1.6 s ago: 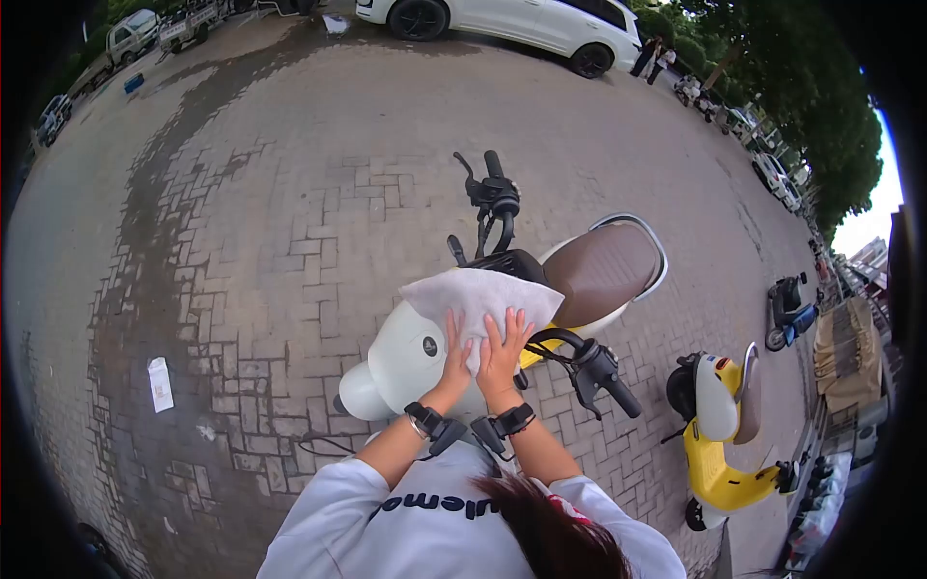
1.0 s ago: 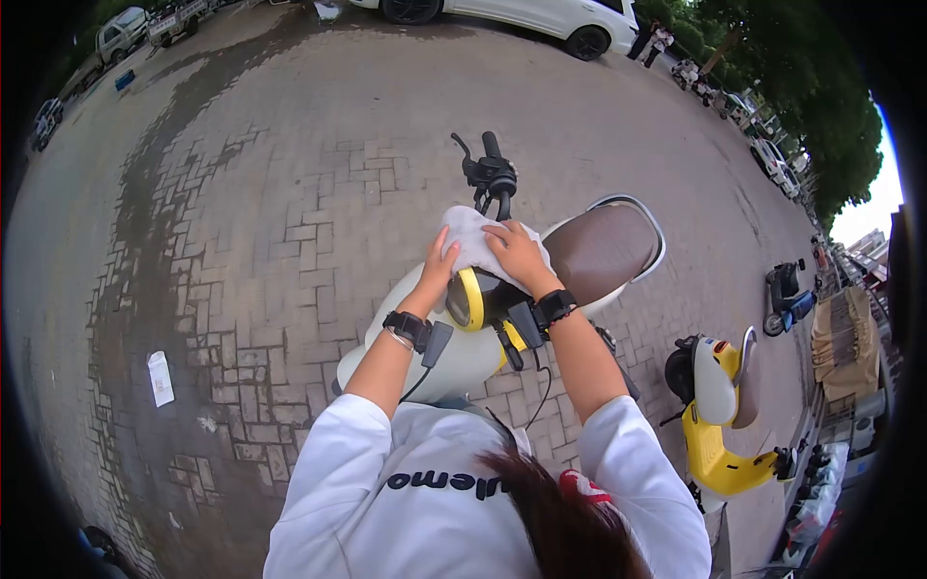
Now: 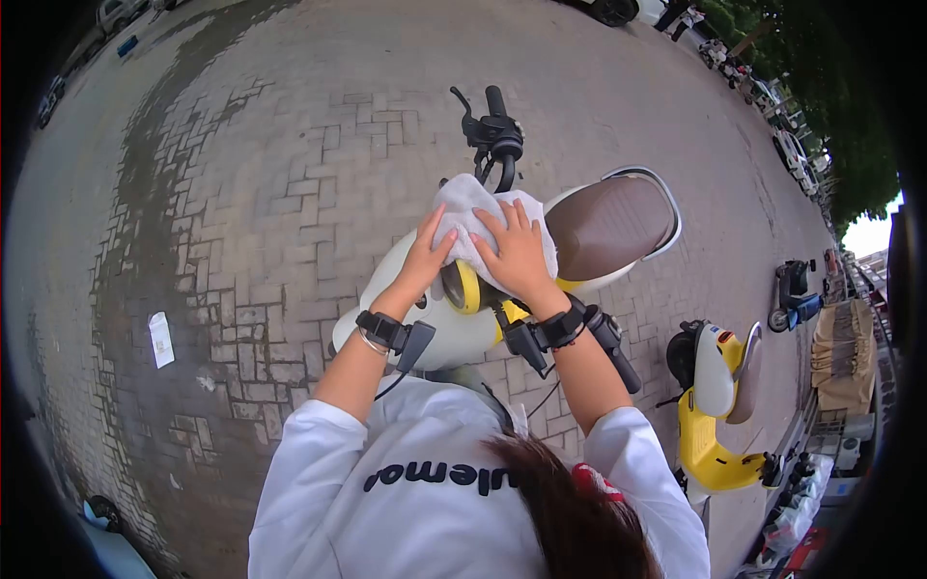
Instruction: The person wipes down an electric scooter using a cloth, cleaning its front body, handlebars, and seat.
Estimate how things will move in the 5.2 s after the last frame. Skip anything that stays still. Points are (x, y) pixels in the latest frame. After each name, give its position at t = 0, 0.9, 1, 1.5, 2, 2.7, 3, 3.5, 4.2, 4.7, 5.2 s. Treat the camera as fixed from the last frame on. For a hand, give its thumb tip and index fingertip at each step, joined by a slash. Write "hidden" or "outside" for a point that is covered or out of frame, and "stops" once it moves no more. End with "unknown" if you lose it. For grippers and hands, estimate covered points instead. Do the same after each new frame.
light gray cleaning cloth: (481, 224) (585, 322) (584, 321) (627, 359) (585, 346) (567, 303) (575, 319) (612, 387) (585, 327) (595, 346) (572, 326)
left hand: (451, 231)/(445, 205) (563, 333)/(587, 306) (563, 328)/(585, 301) (612, 369)/(619, 355) (568, 357)/(570, 331) (559, 324)/(556, 314) (567, 346)/(551, 334) (607, 413)/(595, 408) (585, 347)/(570, 327) (586, 385)/(580, 372) (567, 329)/(542, 317)
right hand: (478, 238)/(482, 211) (592, 333)/(607, 319) (588, 331)/(599, 314) (631, 368)/(630, 348) (595, 370)/(596, 347) (580, 313)/(567, 301) (594, 332)/(583, 326) (633, 387)/(629, 380) (608, 325)/(595, 315) (624, 366)/(620, 352) (587, 323)/(577, 302)

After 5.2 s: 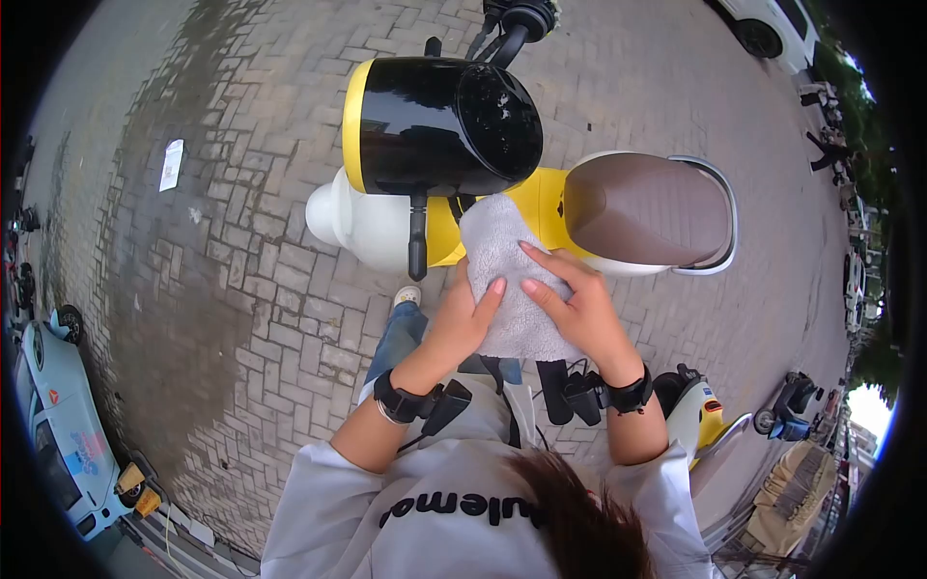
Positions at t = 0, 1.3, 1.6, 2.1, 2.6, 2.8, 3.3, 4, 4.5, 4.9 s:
light gray cleaning cloth: (511, 281) (530, 398) (533, 360) (531, 353) (562, 427) (596, 429) (680, 344) (703, 259) (695, 220) (687, 219)
left hand: (503, 282)/(485, 251) (474, 418)/(501, 387) (510, 399)/(524, 359) (531, 392)/(530, 349) (559, 444)/(559, 419) (596, 425)/(597, 398) (695, 355)/(695, 316) (684, 247)/(692, 237) (680, 250)/(683, 227) (687, 245)/(688, 221)
right hand: (531, 287)/(532, 249) (540, 436)/(543, 427) (537, 385)/(570, 356) (535, 378)/(556, 340) (579, 402)/(564, 391) (623, 416)/(609, 387) (684, 333)/(673, 324) (719, 266)/(715, 264) (705, 246)/(712, 226) (698, 237)/(702, 222)

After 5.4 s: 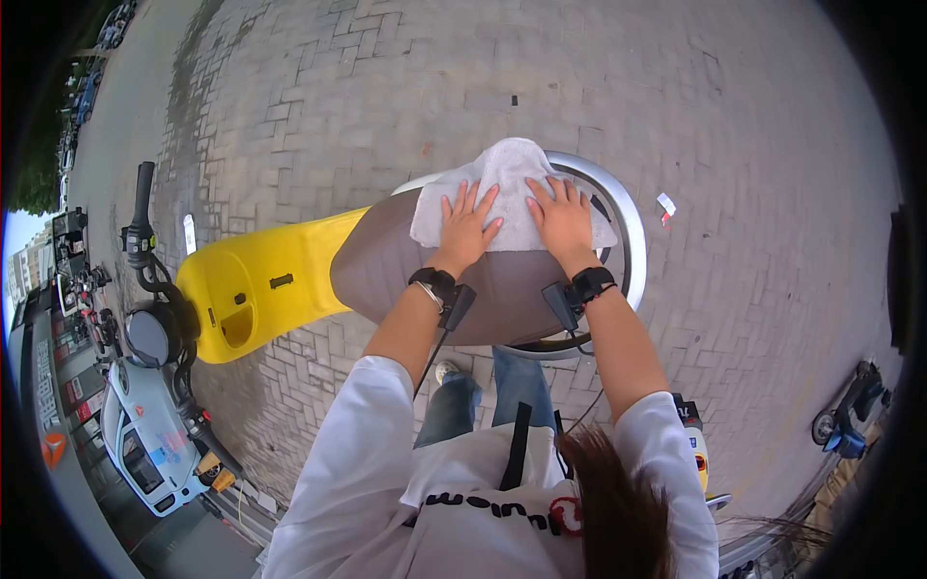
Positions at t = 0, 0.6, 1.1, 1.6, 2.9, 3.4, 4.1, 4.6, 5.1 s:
light gray cleaning cloth: (510, 206) (458, 289) (400, 251) (408, 222) (520, 166) (607, 259) (487, 341) (546, 285) (473, 240)
left hand: (498, 223)/(494, 187) (442, 329)/(444, 299) (384, 276)/(385, 247) (383, 239)/(389, 219) (509, 179)/(503, 148) (597, 292)/(613, 248) (473, 347)/(505, 333) (496, 289)/(546, 276) (446, 270)/(459, 235)
right hand: (530, 203)/(531, 180) (462, 316)/(465, 286) (406, 267)/(413, 238) (382, 237)/(384, 217) (559, 172)/(547, 152) (615, 285)/(633, 259) (485, 356)/(504, 340) (559, 333)/(577, 314) (487, 270)/(483, 243)

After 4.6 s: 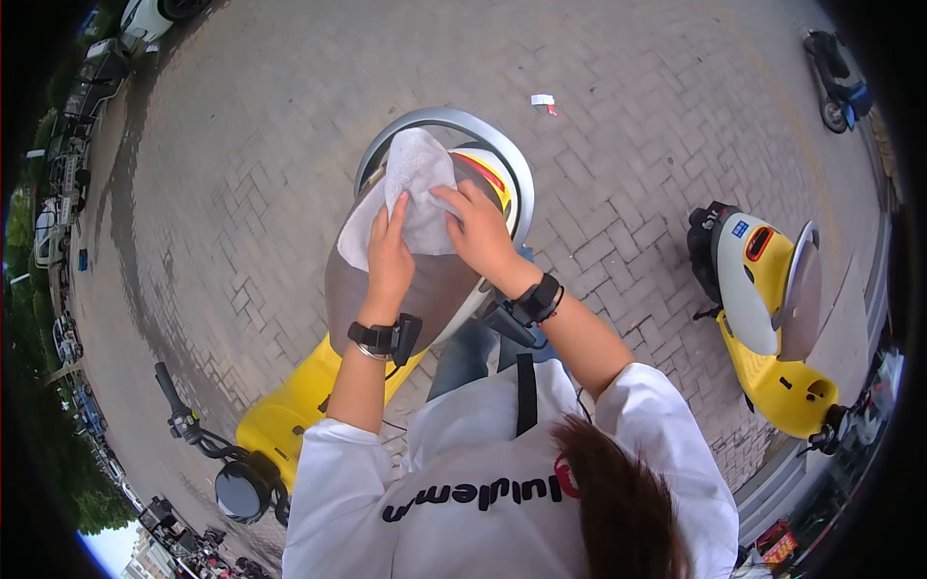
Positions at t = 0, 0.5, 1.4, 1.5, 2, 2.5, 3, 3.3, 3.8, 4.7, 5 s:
light gray cleaning cloth: (410, 200) (389, 238) (430, 211) (425, 242) (399, 291) (393, 306) (388, 254) (453, 181) (503, 216) (423, 398) (334, 515)
left hand: (398, 238)/(407, 196) (395, 275)/(382, 245) (423, 255)/(424, 219) (412, 289)/(411, 256) (395, 331)/(388, 298) (390, 352)/(378, 325) (394, 284)/(376, 259) (472, 228)/(461, 188) (507, 252)/(517, 212) (409, 420)/(401, 401) (354, 541)/(334, 537)
right hand: (451, 218)/(438, 191) (407, 244)/(388, 230) (464, 223)/(450, 190) (452, 266)/(436, 237) (429, 315)/(409, 286) (426, 327)/(402, 312) (424, 261)/(407, 253) (519, 176)/(494, 161) (532, 246)/(532, 199) (438, 390)/(421, 380) (363, 489)/(350, 484)

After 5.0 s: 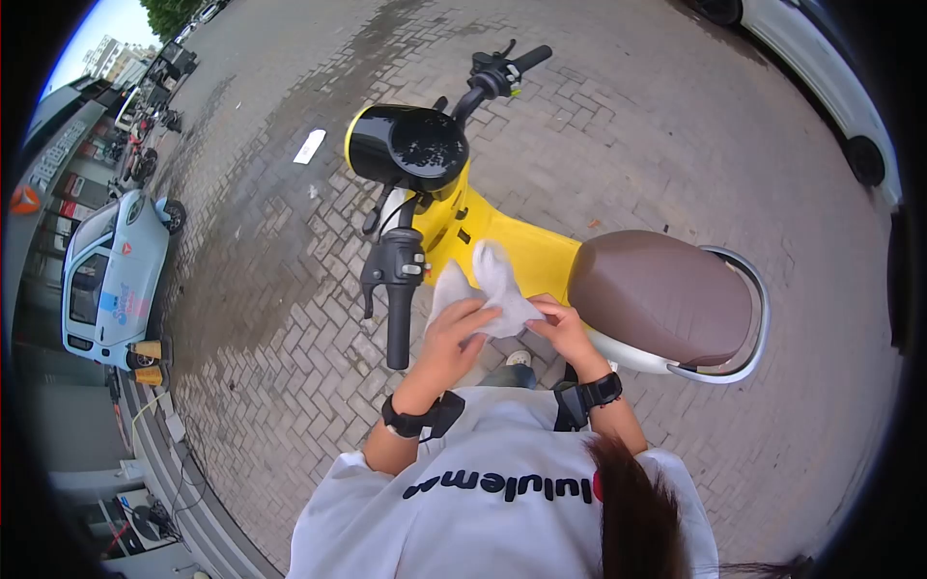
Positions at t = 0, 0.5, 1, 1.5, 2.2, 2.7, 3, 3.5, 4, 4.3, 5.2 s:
light gray cleaning cloth: (485, 297) (401, 289) (348, 239) (397, 253) (382, 250) (384, 251) (385, 251) (387, 253) (390, 267) (405, 243) (403, 261)
left hand: (480, 338)/(496, 311) (411, 359)/(396, 333) (363, 302)/(348, 279) (404, 290)/(388, 261) (328, 182)/(328, 169) (253, 117)/(262, 121) (284, 125)/(289, 129) (395, 298)/(387, 256) (391, 313)/(393, 282) (397, 266)/(399, 235) (412, 301)/(405, 259)
right hand: (527, 326)/(521, 308) (431, 341)/(410, 329) (433, 299)/(411, 284) (423, 291)/(416, 253) (396, 256)/(400, 240) (396, 255)/(402, 239) (400, 260)/(400, 239) (404, 247)/(405, 238) (421, 295)/(420, 270) (403, 252)/(408, 232) (424, 290)/(423, 262)

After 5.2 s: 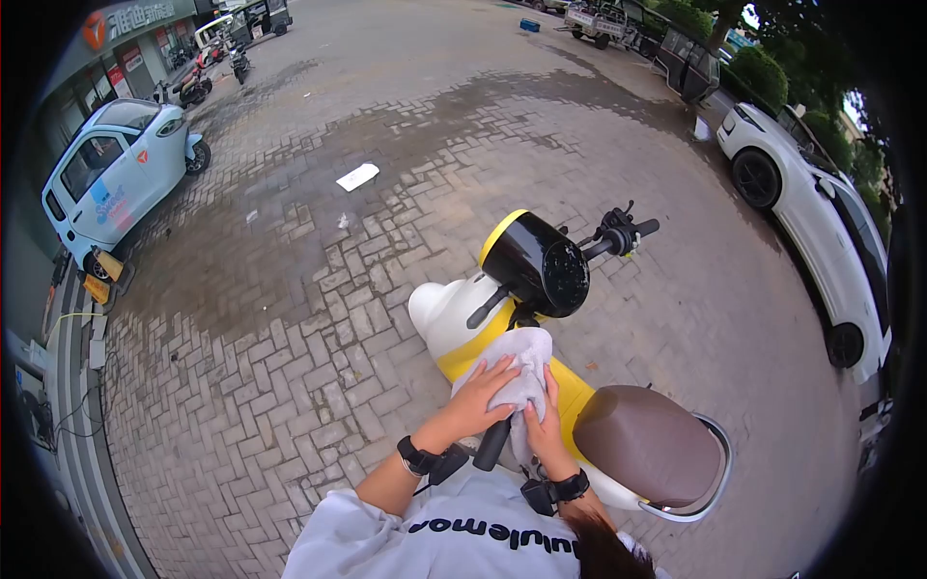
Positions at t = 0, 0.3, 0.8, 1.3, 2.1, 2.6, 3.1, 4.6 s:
light gray cleaning cloth: (514, 369) (519, 357) (517, 360) (506, 387) (529, 341) (522, 353) (541, 338) (505, 345)
left hand: (513, 409)/(518, 369) (525, 352)/(523, 331) (521, 351)/(525, 330) (495, 435)/(504, 398) (509, 349)/(517, 325) (490, 377)/(503, 358) (491, 351)/(505, 332) (463, 368)/(485, 353)
right hand: (526, 402)/(529, 376) (540, 349)/(532, 333) (535, 348)/(534, 324) (511, 428)/(508, 398) (549, 355)/(548, 339) (548, 392)/(552, 377) (579, 365)/(586, 347) (536, 376)/(514, 357)

